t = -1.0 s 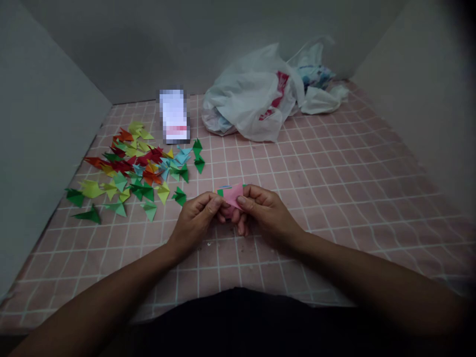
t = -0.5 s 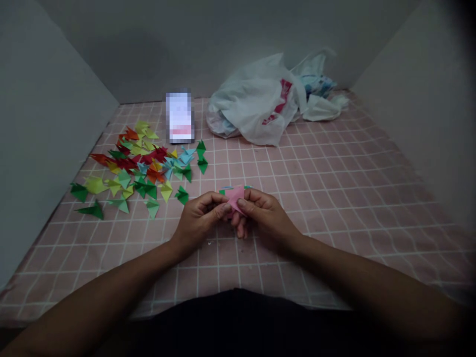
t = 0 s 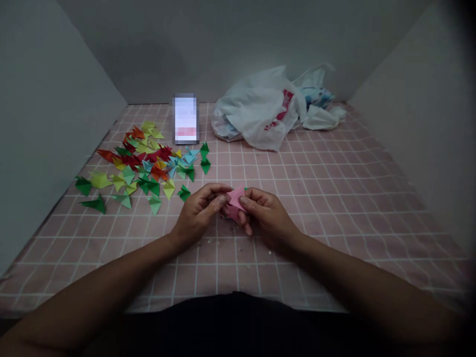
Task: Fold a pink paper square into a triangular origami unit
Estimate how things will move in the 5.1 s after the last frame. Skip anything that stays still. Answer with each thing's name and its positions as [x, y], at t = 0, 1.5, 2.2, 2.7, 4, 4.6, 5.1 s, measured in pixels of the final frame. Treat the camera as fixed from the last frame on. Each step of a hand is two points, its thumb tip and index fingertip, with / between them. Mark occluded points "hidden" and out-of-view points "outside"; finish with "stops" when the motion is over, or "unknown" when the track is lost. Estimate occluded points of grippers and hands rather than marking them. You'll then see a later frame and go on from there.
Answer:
pink origami paper: [236, 198] [232, 208] [232, 206] [233, 207] [236, 208] [238, 207] [234, 216]
left hand: [227, 198]/[232, 191] [229, 201]/[225, 206] [233, 202]/[226, 211] [234, 206]/[227, 212] [229, 217]/[232, 209] [236, 218]/[233, 196] [234, 207]/[233, 217]
right hand: [239, 197]/[244, 207] [237, 201]/[242, 211] [231, 211]/[232, 212] [231, 213]/[234, 213] [242, 212]/[243, 224] [245, 211]/[245, 221] [238, 217]/[233, 219]

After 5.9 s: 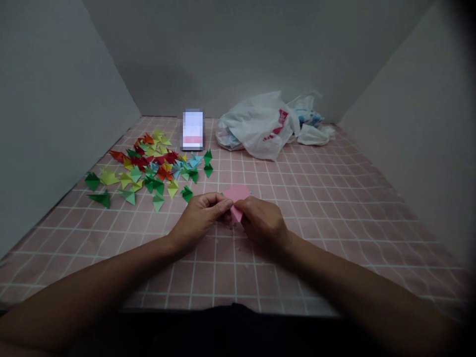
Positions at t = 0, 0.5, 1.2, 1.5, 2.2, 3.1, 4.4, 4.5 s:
pink origami paper: [236, 210] [232, 201] [233, 191] [236, 193] [234, 197] [235, 200] [237, 207] [237, 207]
left hand: [235, 201]/[231, 214] [227, 194]/[225, 205] [233, 197]/[225, 195] [234, 200]/[229, 192] [229, 197]/[232, 203] [230, 199]/[233, 204] [236, 212]/[240, 210] [235, 210]/[239, 210]
right hand: [239, 209]/[235, 216] [239, 204]/[238, 197] [235, 205]/[242, 199] [238, 201]/[238, 203] [237, 203]/[235, 209] [241, 200]/[237, 207] [240, 202]/[242, 209] [240, 202]/[242, 209]

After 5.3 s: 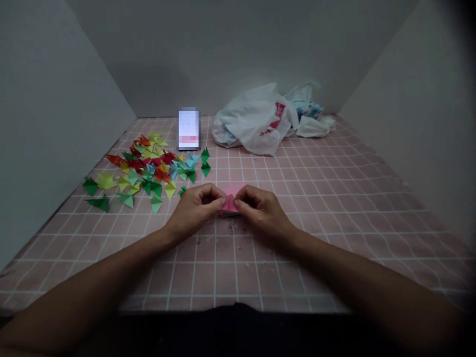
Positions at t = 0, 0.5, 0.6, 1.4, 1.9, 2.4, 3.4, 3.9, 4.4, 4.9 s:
left hand: [225, 201]/[225, 205] [228, 200]/[225, 205] [228, 201]/[224, 205] [228, 204]/[227, 207] [230, 199]/[231, 205] [237, 210]/[230, 201] [232, 201]/[225, 201] [230, 202]/[229, 203] [235, 209]/[231, 201] [236, 204]/[230, 202]

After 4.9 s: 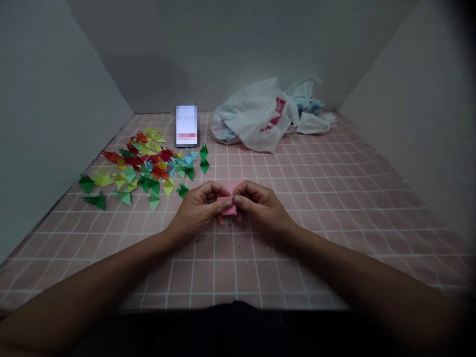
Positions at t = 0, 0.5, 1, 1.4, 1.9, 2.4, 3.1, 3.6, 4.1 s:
pink origami paper: [229, 204] [229, 206] [229, 201] [233, 195] [232, 197] [231, 199] [230, 199] [231, 197] [227, 199]
left hand: [235, 201]/[229, 199] [236, 206]/[230, 194] [235, 201]/[227, 209] [230, 193]/[226, 205] [231, 198]/[223, 207] [230, 197]/[229, 196] [239, 205]/[229, 215] [232, 197]/[229, 212] [228, 195]/[223, 206]
right hand: [232, 198]/[236, 204] [230, 199]/[237, 210] [232, 196]/[237, 205] [236, 188]/[243, 198] [235, 193]/[242, 203] [232, 198]/[237, 206] [232, 196]/[241, 205] [235, 191]/[242, 201] [227, 202]/[232, 207]

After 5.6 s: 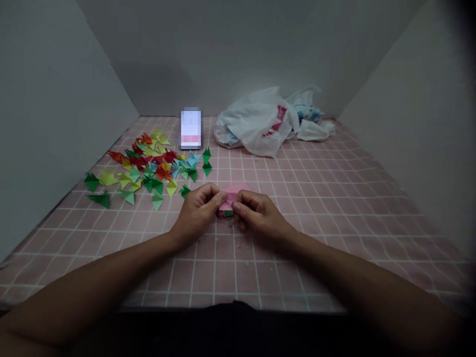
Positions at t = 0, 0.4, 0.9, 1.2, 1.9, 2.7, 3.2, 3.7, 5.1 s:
pink origami paper: [228, 202] [232, 198] [232, 204] [230, 195] [230, 195] [234, 194] [230, 192] [231, 192] [233, 196]
left hand: [228, 193]/[223, 204] [234, 198]/[228, 207] [231, 196]/[222, 213] [232, 195]/[229, 199] [237, 200]/[231, 201] [230, 198]/[235, 188] [228, 194]/[229, 191] [229, 193]/[228, 192] [232, 199]/[227, 196]
right hand: [230, 204]/[239, 215] [233, 205]/[241, 216] [236, 196]/[239, 212] [238, 195]/[243, 198] [238, 200]/[240, 199] [238, 194]/[240, 197] [234, 196]/[237, 195] [235, 195]/[237, 196] [232, 199]/[238, 198]

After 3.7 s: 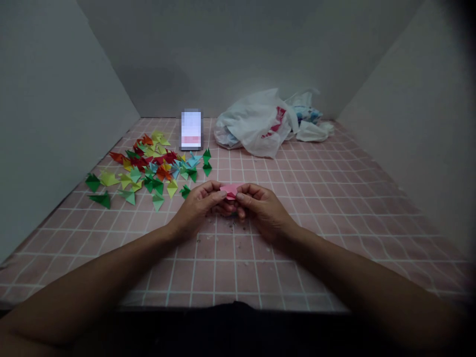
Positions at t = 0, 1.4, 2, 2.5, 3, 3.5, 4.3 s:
pink origami paper: [231, 192] [232, 196] stops
left hand: [229, 193]/[228, 192] [232, 199]/[227, 196] [232, 198]/[230, 198] [230, 198]/[230, 202] [233, 198]/[230, 198] [236, 200]/[230, 202] [232, 199]/[231, 196]
right hand: [234, 195]/[237, 196] [232, 199]/[238, 198] [231, 201]/[236, 203] [230, 201]/[235, 202] [233, 199]/[237, 201] [235, 198]/[242, 205] [233, 200]/[238, 198]

